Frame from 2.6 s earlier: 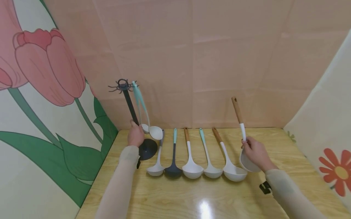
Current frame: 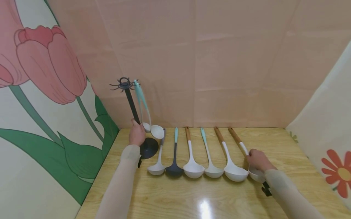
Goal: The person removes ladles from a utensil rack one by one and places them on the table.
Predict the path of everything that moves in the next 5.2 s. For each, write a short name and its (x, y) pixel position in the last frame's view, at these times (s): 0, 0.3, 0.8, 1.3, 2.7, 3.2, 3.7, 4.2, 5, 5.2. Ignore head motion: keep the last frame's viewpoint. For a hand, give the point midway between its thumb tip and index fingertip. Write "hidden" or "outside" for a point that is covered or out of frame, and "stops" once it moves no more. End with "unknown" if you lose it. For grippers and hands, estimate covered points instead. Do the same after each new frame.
right hand: (256, 157) (255, 154) (249, 149) (227, 140) (166, 134) (159, 130) (156, 128) (155, 128) (152, 129) (150, 130)

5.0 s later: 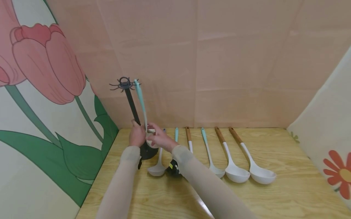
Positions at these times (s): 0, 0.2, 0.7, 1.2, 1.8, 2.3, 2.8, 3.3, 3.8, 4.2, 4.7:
white ladle with teal handle: (145, 112) (145, 113) (146, 114) (144, 122) (143, 123) (143, 122) (144, 122) (146, 123) (150, 122) (156, 125) (162, 126)
right hand: (152, 129) (151, 131) (155, 134) (152, 139) (152, 138) (152, 138) (152, 139) (154, 139) (158, 139) (163, 141) (169, 142)

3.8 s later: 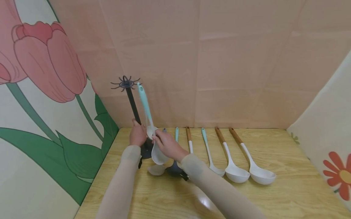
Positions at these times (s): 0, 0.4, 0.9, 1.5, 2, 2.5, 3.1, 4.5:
white ladle with teal handle: (151, 122) (156, 124) (163, 126) (169, 127) (176, 128) (184, 127) (196, 127) (226, 124)
right hand: (159, 139) (163, 140) (170, 141) (176, 143) (183, 143) (190, 142) (201, 143) (230, 139)

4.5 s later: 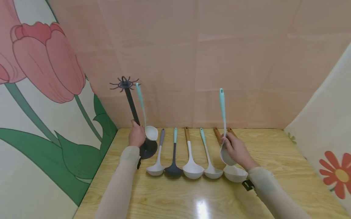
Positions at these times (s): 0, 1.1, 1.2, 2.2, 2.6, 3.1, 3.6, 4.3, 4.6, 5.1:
white ladle with teal handle: (224, 124) (254, 128) (257, 130) (263, 150) (264, 154) stops
right hand: (228, 139) (262, 139) (265, 142) (275, 159) (274, 162) (273, 161) (274, 158) (250, 142) (232, 137) (203, 135)

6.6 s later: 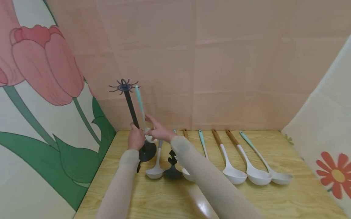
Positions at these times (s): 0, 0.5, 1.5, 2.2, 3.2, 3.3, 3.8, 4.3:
white ladle with teal handle: (143, 113) (142, 117) (144, 121) (145, 121) (158, 123) (160, 123) (168, 123) (175, 126)
right hand: (152, 123) (150, 126) (153, 135) (154, 135) (165, 137) (167, 137) (175, 138) (181, 141)

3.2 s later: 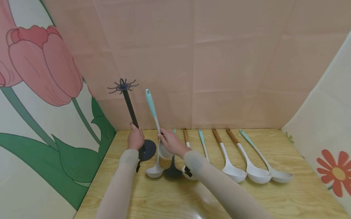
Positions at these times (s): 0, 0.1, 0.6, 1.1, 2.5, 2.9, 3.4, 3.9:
white ladle with teal handle: (157, 122) (159, 122) (167, 123) (174, 125) (203, 127) (209, 128) (214, 128) (225, 126)
right hand: (164, 136) (166, 136) (174, 137) (181, 140) (207, 142) (212, 142) (218, 142) (228, 140)

